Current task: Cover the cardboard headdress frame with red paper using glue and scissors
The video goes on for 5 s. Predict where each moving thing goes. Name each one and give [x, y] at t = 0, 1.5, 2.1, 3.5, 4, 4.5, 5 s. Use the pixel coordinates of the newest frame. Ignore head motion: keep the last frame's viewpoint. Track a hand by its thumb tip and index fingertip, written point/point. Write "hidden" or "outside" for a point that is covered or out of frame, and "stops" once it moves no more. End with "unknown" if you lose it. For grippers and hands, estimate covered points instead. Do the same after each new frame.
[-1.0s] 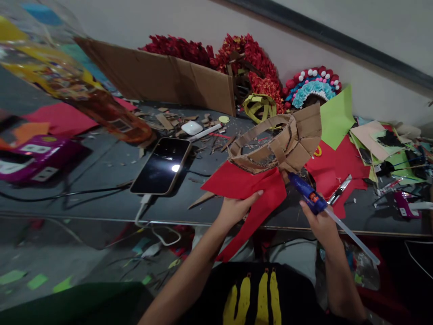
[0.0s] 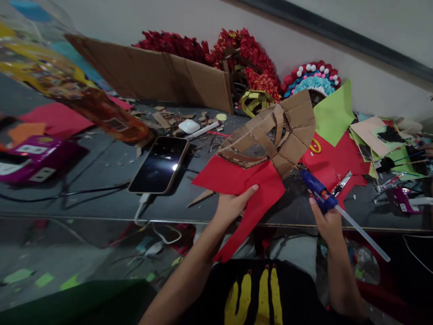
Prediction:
curved red paper cutout: [244, 181] [246, 181] [247, 182] [250, 176] [255, 177] stops
blue hot glue gun: [318, 190] [312, 186] [313, 185] [333, 182] stops
left hand: [255, 185]/[251, 185] [257, 186]/[251, 189] [257, 187]/[253, 186] [241, 180]/[244, 188] unknown
right hand: [311, 199]/[310, 195] [306, 195]/[305, 195] [307, 194]/[308, 195] [272, 223]/[265, 207] [270, 190]/[277, 167] [257, 195]/[269, 166] [268, 201]/[275, 175]

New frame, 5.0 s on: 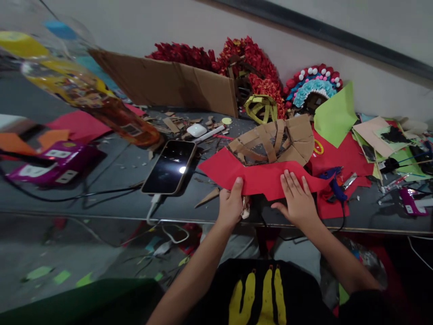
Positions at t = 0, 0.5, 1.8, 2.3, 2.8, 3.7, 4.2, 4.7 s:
cardboard headdress frame: [277, 144] [274, 136] [276, 154] [270, 150] [272, 155] [271, 146] [272, 144] [278, 153]
curved red paper cutout: [258, 178] [258, 176] [249, 192] [251, 192] [250, 191] [242, 186] [245, 183] [266, 182]
blue hot glue gun: [334, 181] [334, 181] [334, 181] [334, 181] [334, 181] [353, 173] [382, 170] [375, 156]
crumpled white tissue: [246, 209] [244, 209] [246, 221] hidden hidden hidden hidden hidden
left hand: [241, 177]/[244, 192] [237, 176]/[240, 192] [249, 194]/[243, 204] [266, 198]/[259, 194] [273, 199]/[266, 193] [268, 195]/[257, 192] [266, 192]/[258, 191] unknown
right hand: [272, 202]/[278, 176] [306, 201]/[300, 194] [286, 209]/[277, 197] [284, 217]/[274, 197] [277, 215]/[270, 201] [345, 183]/[349, 177] [377, 176]/[371, 177] [365, 161]/[367, 160]

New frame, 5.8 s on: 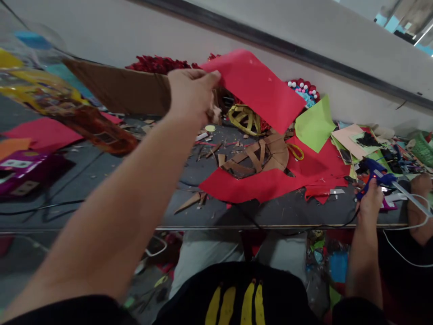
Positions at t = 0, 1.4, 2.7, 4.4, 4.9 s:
curved red paper cutout: [249, 186] [242, 187] stops
blue hot glue gun: [378, 173] [299, 179] [293, 180] [291, 178] [293, 181]
wide red paper sheet: [257, 86] [209, 147] stops
left hand: [215, 68]/[219, 92] [244, 201]/[244, 201] [239, 208]/[241, 207] stops
right hand: [373, 176]/[365, 176] [300, 187]/[299, 192] [292, 190]/[291, 193] [292, 185]/[290, 189] [295, 187]/[293, 192]

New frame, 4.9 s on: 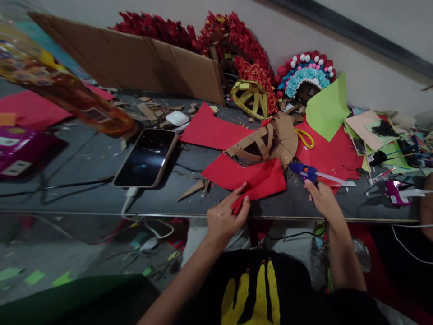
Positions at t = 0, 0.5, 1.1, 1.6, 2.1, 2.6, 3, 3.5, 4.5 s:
curved red paper cutout: [247, 178] [254, 175] [255, 174] [258, 174] [255, 172] [254, 169] [252, 170] [263, 173] [263, 173]
blue hot glue gun: [304, 172] [342, 168] [344, 170] [350, 163] [345, 165] stops
left hand: [245, 198]/[247, 195] [315, 197]/[300, 181] [282, 178]/[288, 165] [291, 214]/[282, 218] [269, 192]/[274, 185] [274, 183]/[278, 178] [267, 186]/[271, 178] [265, 182]/[273, 185] [232, 159]/[235, 151]
right hand: [306, 179]/[303, 183] [339, 173]/[338, 172] [340, 174]/[339, 174] [347, 169]/[352, 166] [295, 180]/[295, 165] [283, 178]/[282, 163] [279, 178]/[279, 163] [274, 189]/[268, 178] [286, 203]/[282, 201]

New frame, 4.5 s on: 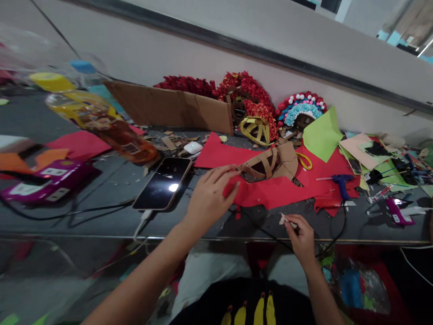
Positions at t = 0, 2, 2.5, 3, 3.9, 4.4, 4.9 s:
cardboard headdress frame: [272, 163] [272, 163] [277, 164] [263, 114] [256, 152] [251, 177] [244, 211]
curved red paper cutout: [267, 192] [267, 192] [267, 192] [326, 65] [277, 112] [263, 135] [247, 161]
small red and gold headdress with yellow frame: [258, 123] [241, 129] [236, 129] stops
crumpled white tissue: [283, 219] [283, 220] [282, 219] [282, 220] [283, 220] [288, 225] [294, 239]
left hand: [238, 182]/[241, 175] [226, 142]/[226, 128] [258, 160]/[272, 161] [266, 128]/[266, 122] [259, 162]/[262, 163] unknown
right hand: [287, 223]/[284, 221] [285, 223]/[282, 222] [286, 223]/[282, 221] [286, 223]/[281, 222] [288, 220]/[284, 220] [295, 210]/[277, 213] [295, 217]/[286, 225]

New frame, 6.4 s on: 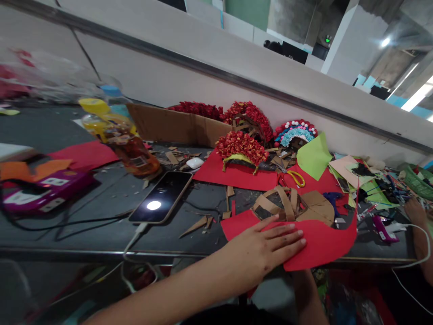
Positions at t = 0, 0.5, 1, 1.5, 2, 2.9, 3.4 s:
cardboard headdress frame: [292, 208] [295, 210] [272, 180] [268, 184] stops
curved red paper cutout: [311, 244] [313, 260] [276, 214] [269, 218] [267, 215] [274, 209] [266, 204]
crumpled white tissue: hidden hidden [273, 268] [268, 290] [289, 263] [290, 246] [295, 239]
left hand: [278, 264]/[307, 246] [268, 266]/[297, 258] [251, 226]/[269, 218] [248, 229]/[264, 218] [247, 231]/[263, 219] [274, 215]/[266, 218] [277, 219]/[269, 224]

